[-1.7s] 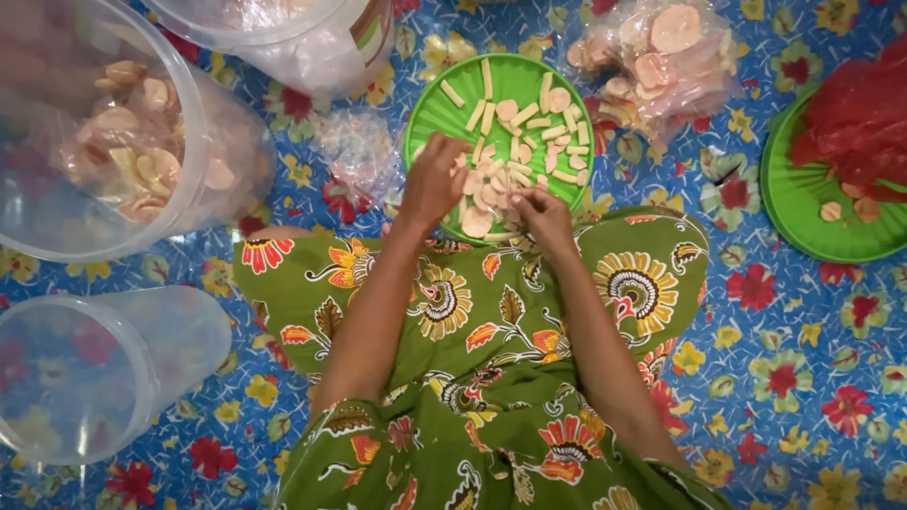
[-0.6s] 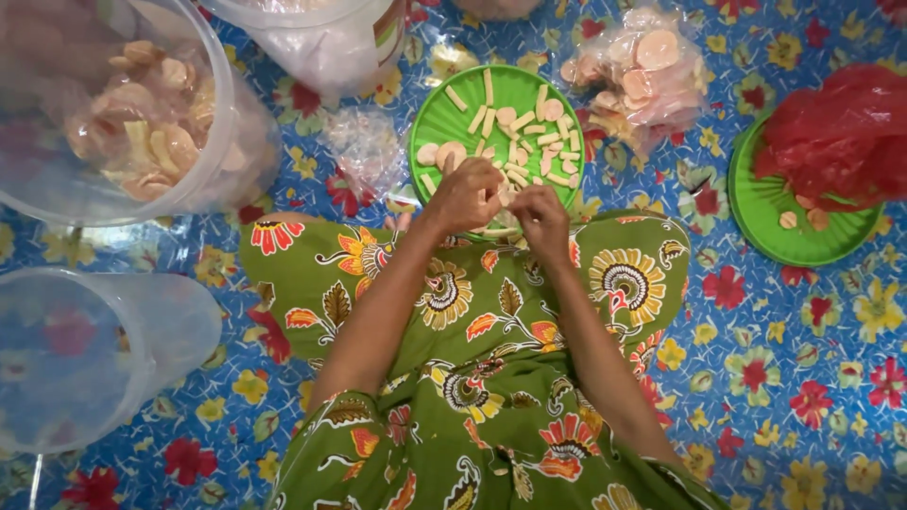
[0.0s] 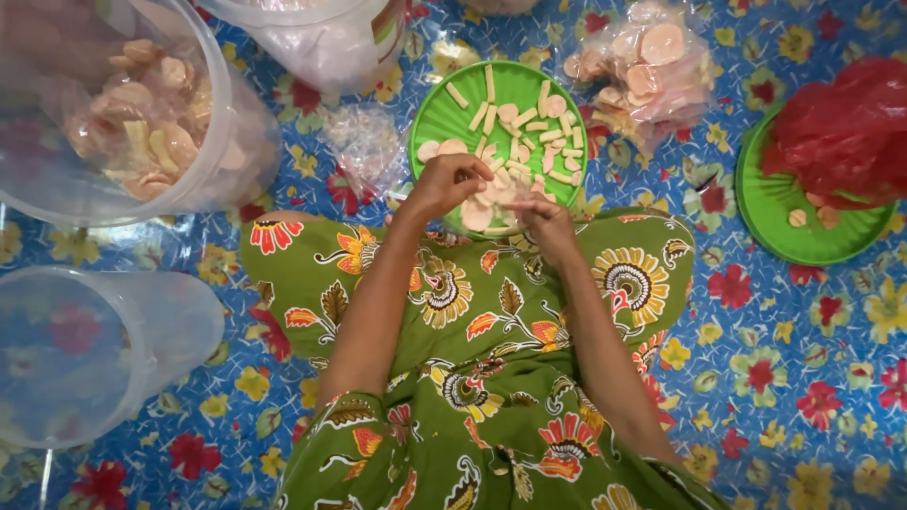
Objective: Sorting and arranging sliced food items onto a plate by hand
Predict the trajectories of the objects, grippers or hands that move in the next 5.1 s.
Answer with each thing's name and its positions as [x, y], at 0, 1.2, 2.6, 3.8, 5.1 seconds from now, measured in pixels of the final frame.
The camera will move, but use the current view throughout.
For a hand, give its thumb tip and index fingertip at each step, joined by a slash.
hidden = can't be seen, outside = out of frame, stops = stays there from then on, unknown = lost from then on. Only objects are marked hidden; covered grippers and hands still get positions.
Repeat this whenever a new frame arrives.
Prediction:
small clear plastic bag: [503, 187] [437, 117] [496, 177] [491, 184] [494, 199]
large round pink slice: [452, 150] [450, 156] [512, 178] [492, 181] [491, 202]
left hand: [486, 189]/[493, 175] [435, 116]/[423, 105] [483, 181]/[484, 167] [502, 185]/[495, 138] [496, 189]/[493, 185]
right hand: [520, 221]/[509, 212] [451, 181]/[455, 139] [535, 184]/[533, 179] [501, 200]/[511, 172] [505, 205]/[510, 202]

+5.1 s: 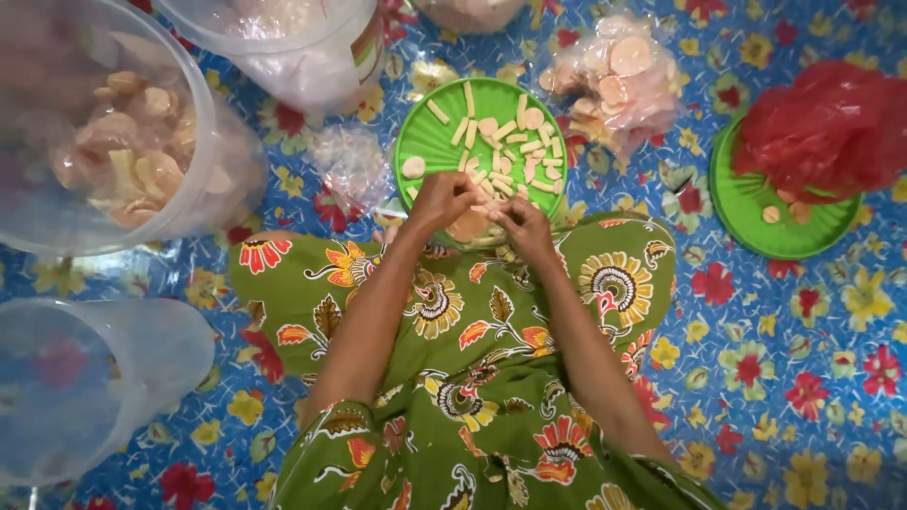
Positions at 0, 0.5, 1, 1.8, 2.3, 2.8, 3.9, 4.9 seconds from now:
small clear plastic bag: [478, 213] [482, 207] [656, 47] [655, 86] stops
small clear plastic bag: hidden hidden hidden hidden hidden [466, 174] [483, 192] [484, 186]
large round pink slice: [475, 215] [480, 206] [662, 48] [662, 87] stops
left hand: [479, 203]/[476, 199] [474, 190]/[471, 195] [424, 148]/[428, 142] [339, 156]/[331, 138] [349, 167]/[344, 154] [461, 173]/[449, 139] [464, 184]/[464, 157] [459, 182]/[458, 153]
right hand: [488, 218]/[493, 215] [491, 229]/[494, 229] [653, 87]/[653, 87] [550, 174]/[549, 168] [550, 174]/[550, 166] [510, 196]/[505, 181] [504, 205]/[507, 200] [512, 194]/[513, 192]

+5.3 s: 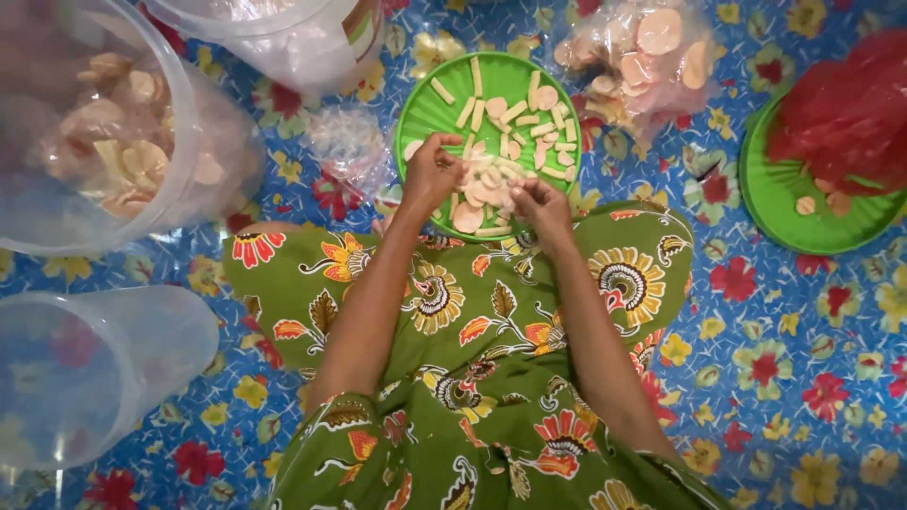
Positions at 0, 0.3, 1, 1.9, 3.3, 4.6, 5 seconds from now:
small clear plastic bag: [489, 176] [497, 184] [494, 204] [498, 189] [506, 192] [451, 143] [466, 148]
left hand: [459, 166]/[456, 140] [484, 179]/[486, 167] [493, 188]/[495, 187] [491, 190]/[484, 190] [496, 203]/[497, 173] [443, 148]/[437, 136] [455, 156]/[453, 143]
right hand: [514, 195]/[517, 190] [510, 194]/[514, 193] [496, 207]/[497, 204] [507, 194]/[512, 193] [508, 216]/[496, 201] [473, 202]/[464, 182] [491, 179]/[492, 174]

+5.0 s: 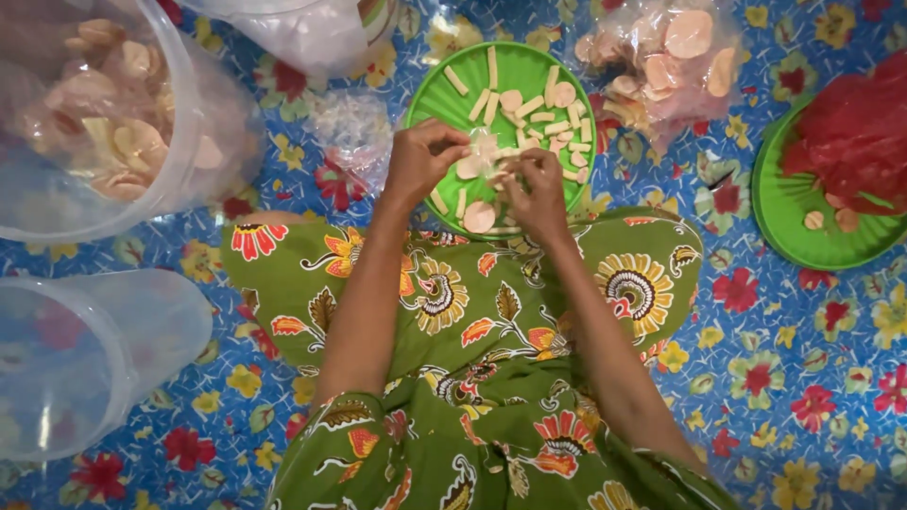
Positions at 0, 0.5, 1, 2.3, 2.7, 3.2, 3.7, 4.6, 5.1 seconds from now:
small clear plastic bag: [485, 147] [501, 173] [507, 179] [422, 110] [433, 110] [473, 142] [501, 176] [495, 184] [492, 175]
small round pink slice: [424, 144] [424, 144] [424, 144] [424, 144] [452, 151] [488, 161] [505, 183] hidden hidden
small round pink slice: hidden [515, 179] [512, 187] [403, 121] [408, 120] hidden hidden hidden hidden
left hand: [473, 155]/[472, 141] [488, 173]/[491, 165] [491, 191]/[495, 179] [404, 106]/[395, 91] [411, 108]/[405, 94] [456, 138]/[450, 119] [486, 182]/[493, 164] [499, 188]/[506, 162] [501, 181]/[504, 140]
right hand: [506, 178]/[507, 173] [521, 186]/[526, 176] [521, 192]/[525, 180] [474, 170]/[466, 161] [426, 160]/[421, 145] [489, 172]/[502, 158] [519, 189]/[523, 176] [498, 203]/[513, 171] [503, 189]/[508, 177]

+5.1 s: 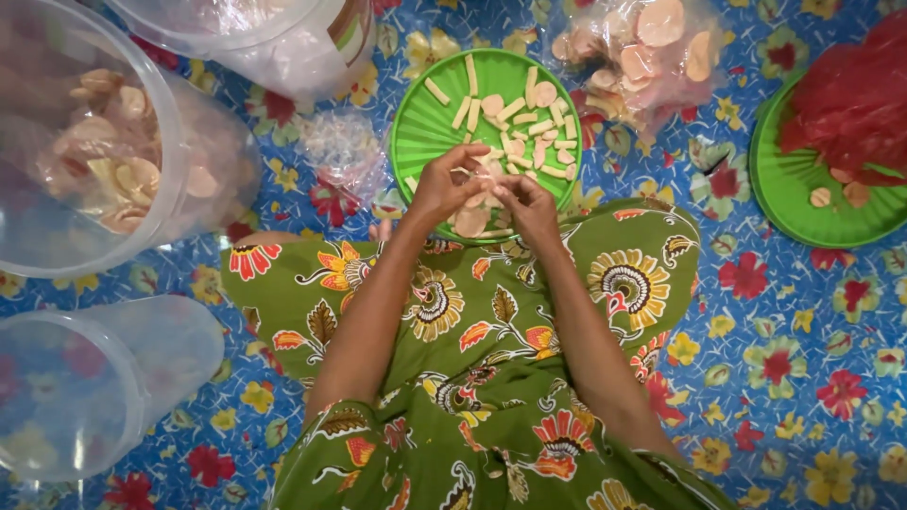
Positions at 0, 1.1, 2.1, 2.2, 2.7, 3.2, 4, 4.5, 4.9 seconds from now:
small clear plastic bag: [485, 181] [491, 191] outside stops
small clear plastic bag: hidden hidden hidden hidden hidden hidden [470, 155] [496, 182] [504, 185]
left hand: [489, 186]/[488, 146] [484, 182]/[482, 188] [366, 109]/[372, 124] [334, 113]/[344, 126] [375, 167]/[366, 143] [343, 135]/[338, 129] [462, 159]/[455, 150] [497, 176]/[508, 167] [500, 184]/[501, 171]
right hand: [492, 194]/[497, 182] [494, 208]/[497, 207] [563, 160]/[568, 143] [542, 172]/[545, 155] [537, 169]/[539, 155] [539, 169]/[541, 156] [504, 202]/[503, 185] [508, 193]/[509, 174] [512, 184]/[515, 178]

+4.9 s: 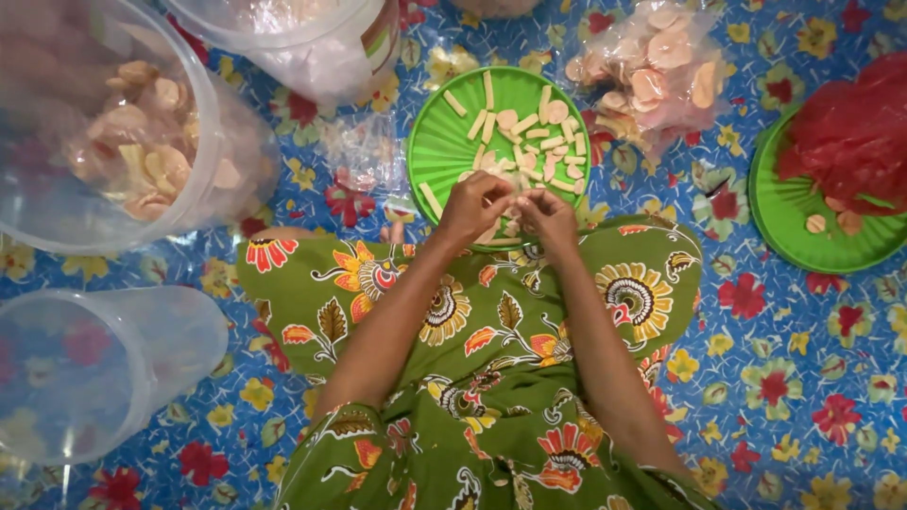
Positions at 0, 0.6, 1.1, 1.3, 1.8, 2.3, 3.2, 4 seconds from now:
small clear plastic bag: [513, 203] [509, 189] [509, 196] [508, 184] [508, 186] [510, 200] [492, 168] [506, 186]
large round pink slice: [480, 230] [480, 230] [480, 230] [480, 230] [480, 230] [480, 230] [476, 224] [531, 198]
left hand: [510, 201]/[511, 189] [505, 195]/[503, 194] [507, 196]/[498, 197] [484, 183]/[490, 171] [483, 184]/[483, 170] [504, 206]/[507, 182] [486, 175]/[483, 155] [496, 193]/[495, 172]
right hand: [521, 202]/[524, 196] [510, 203]/[517, 200] [520, 203]/[509, 199] [518, 209]/[515, 196] [525, 211]/[526, 205] [525, 211]/[520, 200] [483, 242]/[481, 232] [538, 205]/[550, 192]

